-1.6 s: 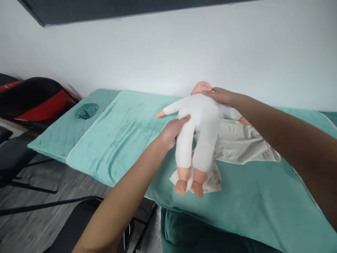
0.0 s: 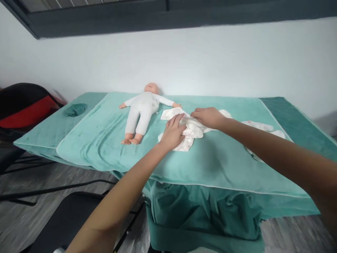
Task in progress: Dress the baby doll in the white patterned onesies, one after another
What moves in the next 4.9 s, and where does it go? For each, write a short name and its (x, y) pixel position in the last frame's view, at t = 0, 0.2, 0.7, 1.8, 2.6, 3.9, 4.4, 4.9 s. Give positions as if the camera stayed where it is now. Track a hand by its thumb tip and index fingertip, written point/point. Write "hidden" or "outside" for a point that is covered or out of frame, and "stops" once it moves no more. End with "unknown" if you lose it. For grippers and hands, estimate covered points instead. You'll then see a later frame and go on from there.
cream baby clothes with faint print: (190, 129) (206, 132) (201, 138) (111, 144) (74, 236) (137, 212) stops
left hand: (183, 134)/(185, 130) (190, 128)/(194, 127) (189, 123)/(192, 114) (108, 137)/(100, 129) (78, 231)/(73, 223) (167, 225)/(161, 239) (165, 243)/outside outside
right hand: (196, 117)/(193, 117) (209, 126)/(206, 125) (198, 138)/(193, 131) (184, 150)/(179, 140) (200, 148)/(198, 142) outside/(219, 248) outside outside

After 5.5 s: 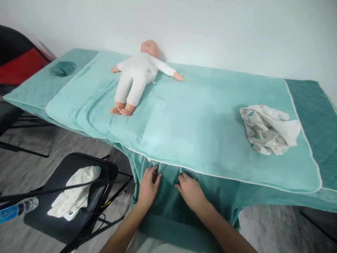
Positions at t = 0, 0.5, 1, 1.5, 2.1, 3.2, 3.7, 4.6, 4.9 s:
white baby top with teal print: (272, 128) (272, 128) (272, 128) (272, 128) (257, 119) (210, 110) (211, 108) (214, 112) (219, 111)
white baby pants with teal print: hidden hidden hidden hidden hidden hidden hidden (275, 124) (282, 134)
left hand: (160, 174)/(158, 168) (156, 167)/(157, 169) (132, 185)/(131, 187) (145, 207)/(144, 212) (209, 110)/(206, 110) (190, 96)/(193, 97) (200, 99)/(200, 100) (198, 96)/(196, 96) (207, 93)/(203, 92)

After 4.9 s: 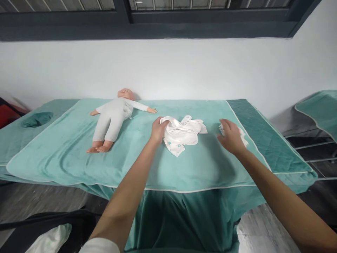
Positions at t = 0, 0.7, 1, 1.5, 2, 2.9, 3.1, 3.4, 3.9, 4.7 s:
white baby top with teal print: (182, 133) (175, 125) (184, 122) (178, 143) (175, 141) (176, 134) (175, 132) (176, 132) (174, 130) (180, 131)
left hand: (170, 122)/(168, 121) (147, 110)/(153, 102) (140, 111)/(148, 99) (153, 122)/(149, 119) (168, 131)/(164, 127) (169, 122)/(165, 116) (169, 120)/(165, 115) (170, 121)/(164, 117) (170, 130)/(165, 125) (169, 130)/(166, 125)
right hand: (217, 134)/(218, 121) (202, 108)/(199, 105) (221, 108)/(214, 105) (209, 119)/(203, 116) (179, 131)/(185, 124) (179, 124)/(185, 116) (179, 121)/(185, 114) (179, 121)/(184, 118) (174, 136)/(177, 129) (214, 122)/(216, 119)

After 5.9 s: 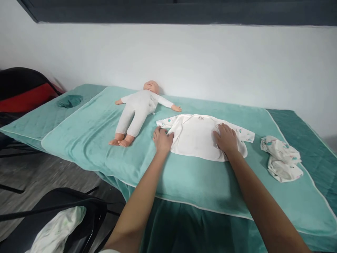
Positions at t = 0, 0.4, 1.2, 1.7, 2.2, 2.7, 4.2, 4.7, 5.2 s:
baby doll with white cloth body: (140, 107) (140, 107) (140, 107) (140, 107) (140, 107) (140, 107) (136, 106) (177, 109) (204, 129)
white baby top with teal print: (199, 137) (200, 139) (211, 140) (213, 140) (210, 139) (212, 139) (215, 145) stops
left hand: (170, 133)/(167, 132) (165, 129)/(164, 130) (190, 140)/(193, 136) (181, 136)/(182, 137) (167, 136)/(166, 136) (175, 139)/(177, 140) (130, 103)/(135, 111) (166, 106)/(171, 111) (195, 127)/(195, 127)
right hand: (215, 132)/(218, 126) (209, 131)/(207, 125) (190, 121)/(188, 123) (193, 119)/(191, 116) (187, 118)/(185, 115) (187, 123)/(180, 118) unknown

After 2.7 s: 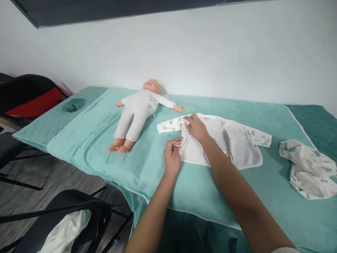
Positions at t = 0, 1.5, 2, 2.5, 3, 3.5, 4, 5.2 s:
baby doll with white cloth body: (139, 108) (136, 108) (178, 110) (210, 133) (210, 133) (210, 132) (216, 135) (220, 135)
white baby top with teal print: (219, 141) (223, 147) (223, 147) (223, 147) (223, 147) (186, 143) (189, 143) (191, 142)
left hand: (177, 145)/(179, 146) (129, 106)/(134, 113) (166, 108)/(172, 113) (199, 132)/(199, 130) (190, 134)/(193, 133) (189, 134)/(192, 129) (180, 124)/(181, 124) (172, 124)/(173, 123)

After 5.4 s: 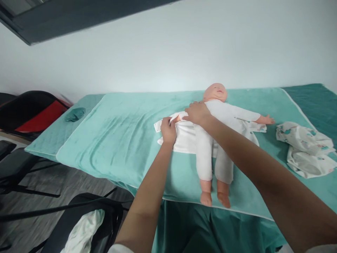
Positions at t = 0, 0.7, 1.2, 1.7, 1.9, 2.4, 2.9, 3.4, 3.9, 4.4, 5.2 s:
baby doll with white cloth body: (216, 126) (215, 127) (214, 124) (201, 122) stops
white baby top with teal print: (190, 137) (190, 135) (188, 133) (218, 138) (219, 138) (220, 138) (190, 122) (191, 124) stops
left hand: (172, 121)/(173, 120) (173, 119)/(176, 118) (180, 115)/(179, 117) (189, 101)/(188, 106) (199, 104)/(199, 108) (197, 108)/(200, 105) (182, 140)/(181, 133) (184, 148)/(185, 144) (179, 153)/(183, 149) (157, 131)/(157, 125) (152, 126)/(153, 121)
right hand: (183, 117)/(189, 114) (225, 102)/(224, 99) (226, 109)/(229, 104) (214, 111)/(219, 101) (212, 113)/(216, 104) (212, 114)/(216, 105) stops

